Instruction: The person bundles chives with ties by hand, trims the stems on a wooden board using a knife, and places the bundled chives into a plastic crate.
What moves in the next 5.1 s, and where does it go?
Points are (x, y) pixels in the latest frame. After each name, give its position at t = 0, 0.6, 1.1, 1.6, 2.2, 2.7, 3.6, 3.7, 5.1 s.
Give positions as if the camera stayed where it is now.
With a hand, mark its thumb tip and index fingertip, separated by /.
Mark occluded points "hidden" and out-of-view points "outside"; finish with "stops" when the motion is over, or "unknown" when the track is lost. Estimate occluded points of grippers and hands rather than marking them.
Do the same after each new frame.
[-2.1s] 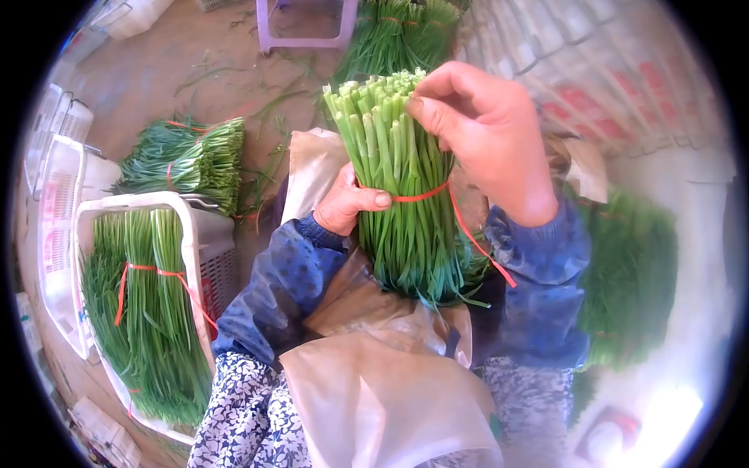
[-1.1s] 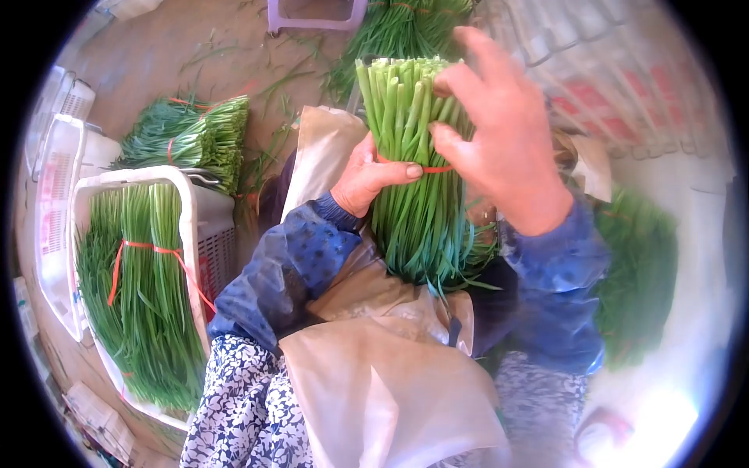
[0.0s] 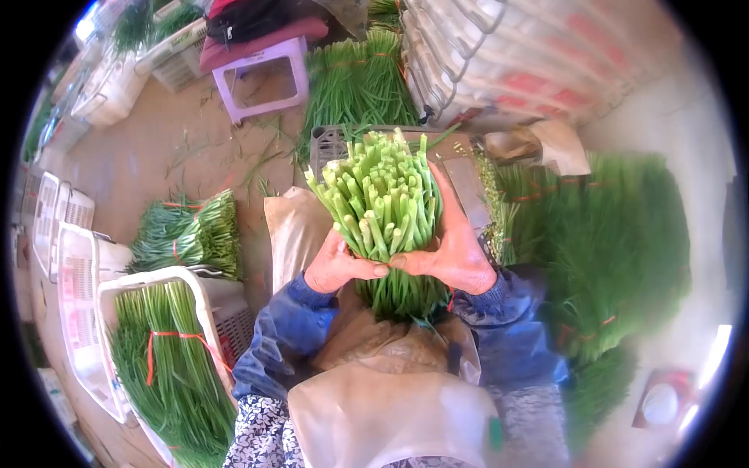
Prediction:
chive bundle with red tie: (390, 228) (538, 226) (341, 289) (338, 277) (341, 276) (345, 274) (353, 273) stops
left hand: (386, 270)/(378, 198) (426, 295)/(599, 76) (346, 342)/(290, 236) (343, 308)/(317, 239) (347, 307)/(323, 239) (345, 303)/(325, 236) (355, 297)/(336, 231) (369, 296)/(342, 234) (347, 312)/(335, 227)
right hand: (388, 264)/(422, 161) (547, 348)/(551, 120) (360, 310)/(372, 247) (396, 299)/(387, 270) (399, 286)/(402, 266) (398, 284)/(409, 289) (389, 279)/(390, 276) (394, 272)/(395, 270) (407, 245)/(395, 251)

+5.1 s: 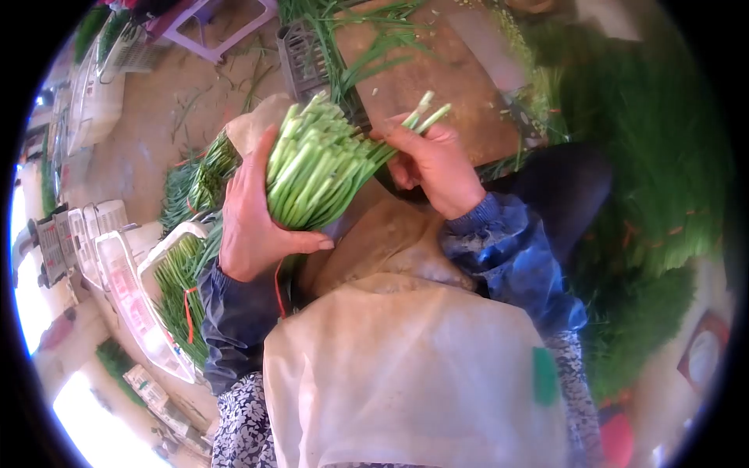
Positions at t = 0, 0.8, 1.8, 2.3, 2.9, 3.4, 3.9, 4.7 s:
chive bundle with red tie: (318, 175) hidden (304, 236) (279, 226) (277, 226) (302, 221) (301, 219) (278, 230)
few loose chive stalks: (407, 129) outside (310, 180) (274, 227) (267, 238) (280, 248) (274, 256) (258, 263)
right hand: (385, 124)/(373, 135) outside (322, 188)/(322, 173) (291, 239)/(282, 223) (287, 247)/(263, 227) (309, 247)/(274, 242) (298, 264)/(283, 256) (289, 260)/(273, 258)

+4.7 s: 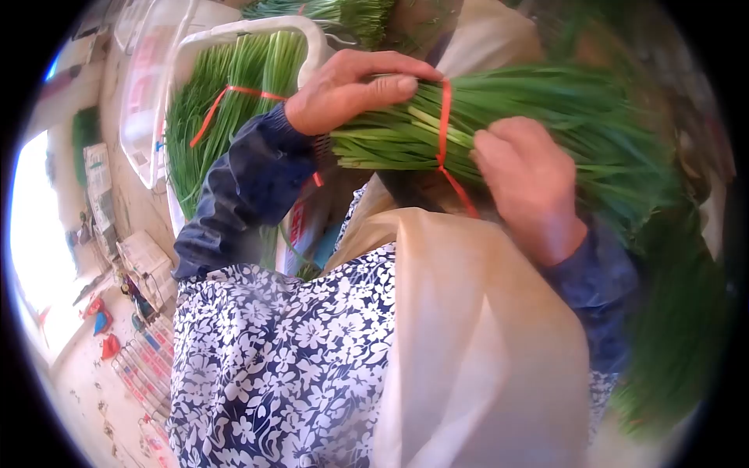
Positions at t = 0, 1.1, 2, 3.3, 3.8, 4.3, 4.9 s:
chive bundle with red tie: (486, 123) (465, 119) (444, 133) (522, 143) (509, 140) (562, 150) (574, 117)
left hand: (412, 90)/(431, 77) (358, 65)/(403, 39) (361, 62)/(394, 45) (487, 216)/(533, 120) (427, 164)/(457, 68) (438, 184)/(418, 140) (412, 164)/(416, 158)
right hand: (487, 161)/(486, 147) (493, 134)/(479, 113) (430, 100)/(373, 86) (506, 225)/(520, 217) (469, 206)/(480, 204) (442, 206)/(455, 209) (512, 215)/(546, 201)

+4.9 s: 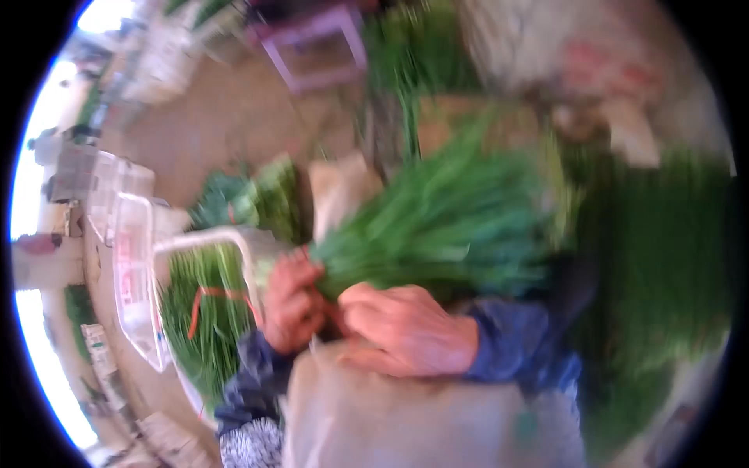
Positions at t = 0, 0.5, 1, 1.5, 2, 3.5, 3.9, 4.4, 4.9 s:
chive bundle with red tie: (404, 240) (384, 264) (280, 175) (362, 215) (391, 221) (435, 142) (438, 181) stops
steel cleaver: hidden (528, 183) (528, 183) (528, 183) (528, 183) (532, 174) (544, 187) (514, 198) (494, 187)
left hand: (327, 327)/(324, 325) (239, 331)/(225, 319) (331, 223)/(348, 125) (306, 232)/(343, 173) (355, 239)/(381, 176) (415, 163)/(456, 114) (420, 199)/(444, 162) (422, 192)/(440, 169) (423, 191)/(438, 172)
right hand: (360, 343)/(379, 323) (339, 333)/(297, 261) (258, 315)/(239, 89) (388, 283)/(434, 178) (374, 141)/(376, 125) (549, 203)/(555, 178) (545, 212)/(551, 202) (509, 242)/(517, 241) (493, 218)/(501, 210)

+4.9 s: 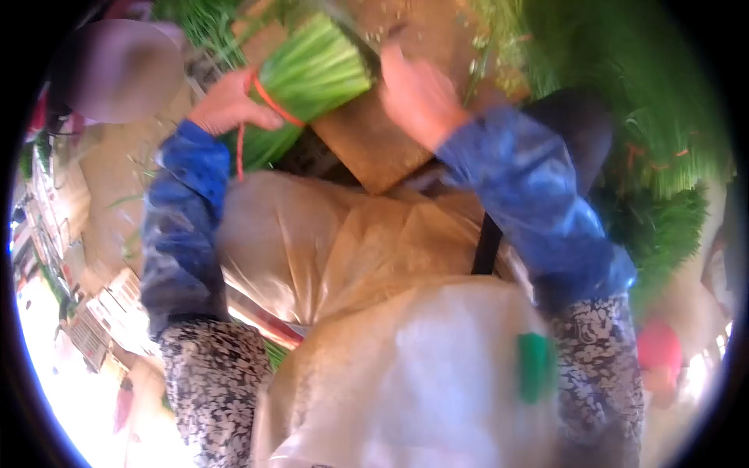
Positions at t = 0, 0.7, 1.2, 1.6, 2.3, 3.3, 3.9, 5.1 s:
chive bundle with red tie: (290, 94) (35, 197) (154, 325) (173, 341) (171, 343) (100, 449) (261, 275) (269, 255)
steel cleaver: (360, 44) (365, 64) stops
right hand: (386, 84)/(394, 65) (418, 22)/outside (214, 403)/(99, 251) (167, 398)/(52, 334) unknown

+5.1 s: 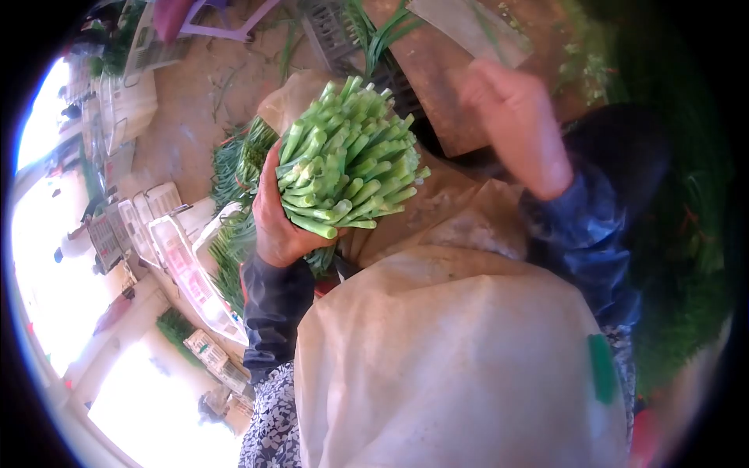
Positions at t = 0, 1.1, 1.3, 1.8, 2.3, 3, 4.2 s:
chive bundle with red tie: (339, 170) (334, 153) (329, 156) (334, 158) (337, 157) (330, 160) (329, 174)
left hand: (352, 222)/(280, 142) (352, 161)/(317, 97) (356, 157)/(325, 101) (359, 140)/(330, 96) (375, 135)/(352, 85) (392, 134)/(367, 85) (363, 218)/(314, 124)
right hand: (459, 83)/(461, 91) (433, 109)/(439, 102) (406, 129)/(410, 110) (389, 144)/(390, 126) (407, 139)/(407, 133) (425, 138)/(430, 117) (400, 144)/(398, 135)

